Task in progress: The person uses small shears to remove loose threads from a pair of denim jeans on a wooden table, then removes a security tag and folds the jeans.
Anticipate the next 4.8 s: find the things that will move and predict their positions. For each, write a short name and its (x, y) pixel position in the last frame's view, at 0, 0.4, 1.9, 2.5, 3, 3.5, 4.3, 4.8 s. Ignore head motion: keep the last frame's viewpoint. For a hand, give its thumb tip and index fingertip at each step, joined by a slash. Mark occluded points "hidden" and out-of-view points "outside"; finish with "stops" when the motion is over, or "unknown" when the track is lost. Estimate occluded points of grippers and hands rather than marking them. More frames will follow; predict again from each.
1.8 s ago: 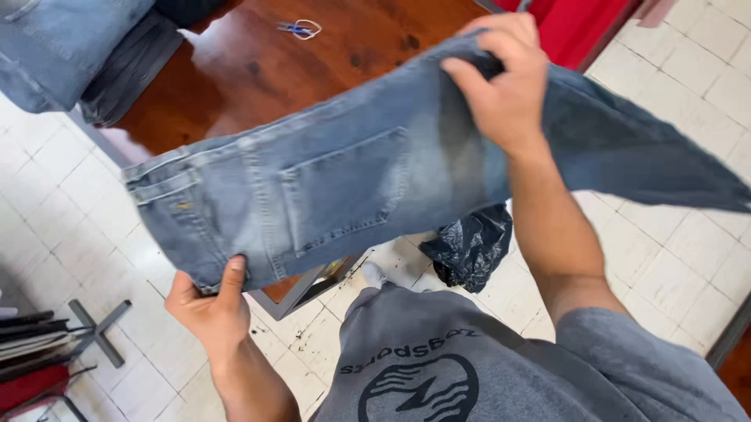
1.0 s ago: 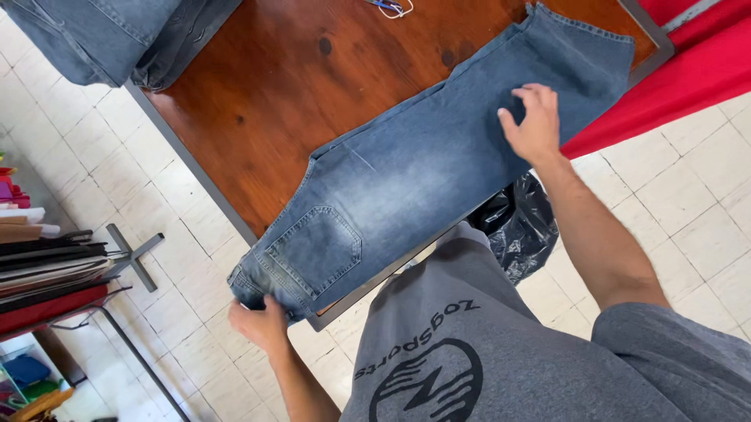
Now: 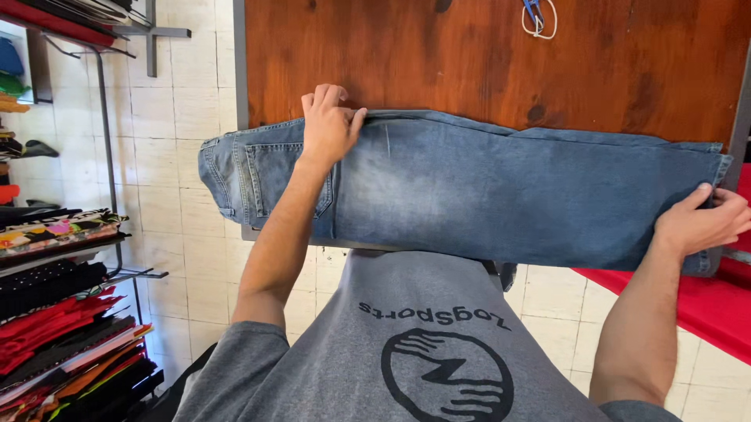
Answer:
faded blue denim jeans: (458, 185) (458, 190) (464, 185) (462, 185) (447, 178) (448, 181) (436, 188) (427, 188)
small blue thread shears with white string loop: (533, 11) (533, 11) hidden hidden (523, 23) (444, 78) (390, 105) (387, 106)
left hand: (366, 110)/(354, 124) (367, 109)/(360, 108) (381, 106)/(375, 112) (374, 98)/(375, 102) (387, 106)/(385, 110) (377, 98)/(383, 103) (378, 98)/(385, 102) (374, 88)/(375, 91)
right hand: (709, 186)/(717, 194) (706, 186)/(712, 192) (718, 184)/(716, 205) (630, 119)/(646, 106) (525, 27)/(528, 10) (450, 77)/(443, 67) (399, 107)/(406, 104) (393, 109)/(403, 105)

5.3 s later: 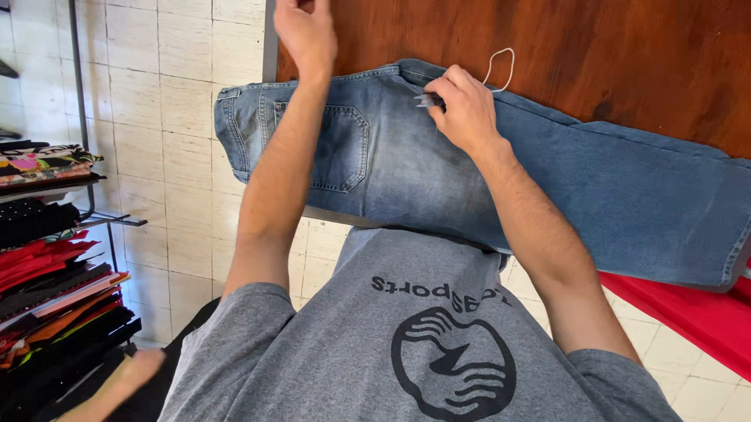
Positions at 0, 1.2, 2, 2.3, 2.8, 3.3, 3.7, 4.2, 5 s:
small blue thread shears with white string loop: (431, 101) (640, 53) stops
left hand: outside (362, 53)/(349, 29) (392, 314)/(428, 291) (333, 369)/(381, 340) outside/(369, 405) outside outside outside outside
right hand: (433, 105)/(431, 90) (636, 204)/(679, 197) (428, 337)/(424, 309) outside/(381, 382) outside outside outside outside outside

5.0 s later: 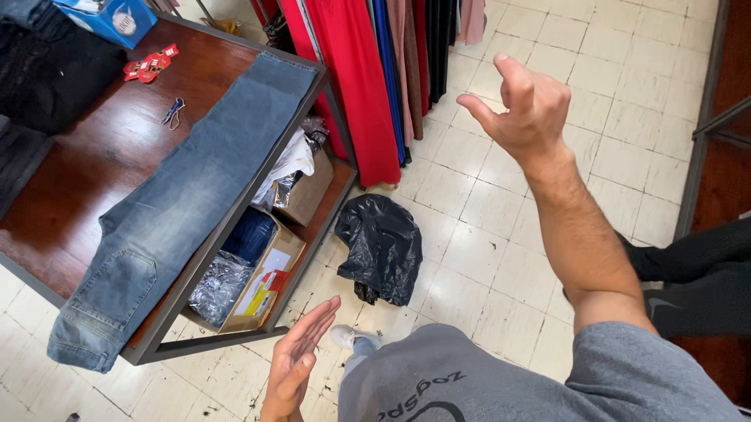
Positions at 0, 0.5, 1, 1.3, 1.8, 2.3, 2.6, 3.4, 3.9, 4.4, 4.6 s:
left hand: (312, 352)/(328, 302) (314, 350)/(333, 303) (315, 347)/(333, 300) (310, 346)/(328, 299) (260, 326)/(232, 286) (236, 333)/(218, 298) (249, 312)/(238, 278) (243, 281)/(240, 283) (239, 299)/(228, 335) (223, 308)/(224, 338) (232, 301)/(238, 328)
right hand: (452, 94)/(501, 59) (444, 124)/(449, 99) (447, 135)/(444, 100) (463, 137)/(471, 43) (587, 69)/(692, 3) outside (589, 57)/(568, 45) (561, 35)/(547, 52) (442, 189)/(453, 185) (535, 44)/outside (524, 46)/(579, 1)

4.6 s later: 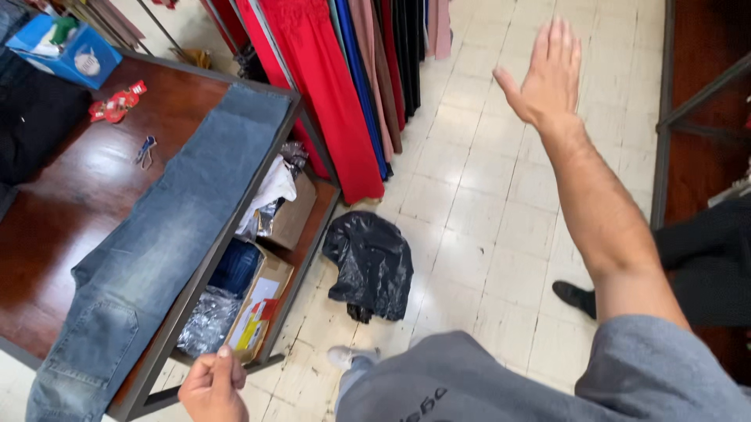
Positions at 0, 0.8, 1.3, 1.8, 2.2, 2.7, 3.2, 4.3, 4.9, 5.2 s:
faded blue denim jeans: (164, 234) (164, 234) (164, 234) (164, 234) (195, 228) (183, 223) (199, 243) (213, 205) (194, 187) (184, 180)
small blue thread shears with white string loop: (144, 150) (144, 150) (144, 150) (144, 150) (144, 150) (144, 150) (140, 153) (238, 87) (234, 85) (218, 84)
left hand: (225, 345)/(234, 373) (291, 334)/(295, 324) (155, 361)/(130, 360) (153, 371)/(117, 383) (161, 323)/(125, 336) (177, 305)/(143, 308) (186, 283)/(160, 283) (237, 109)/(236, 105) (213, 83)/(212, 93) (203, 82)/(204, 91)
right hand: (492, 62)/(538, 17) (285, 376)/(297, 362) (227, 312)/(233, 308) (239, 172)/(243, 160) (269, 107)/(279, 87) (197, 229)/(189, 222) (160, 169)/(146, 158) (237, 97)/(238, 97) (233, 99)/(230, 93) (224, 93)/(216, 92)

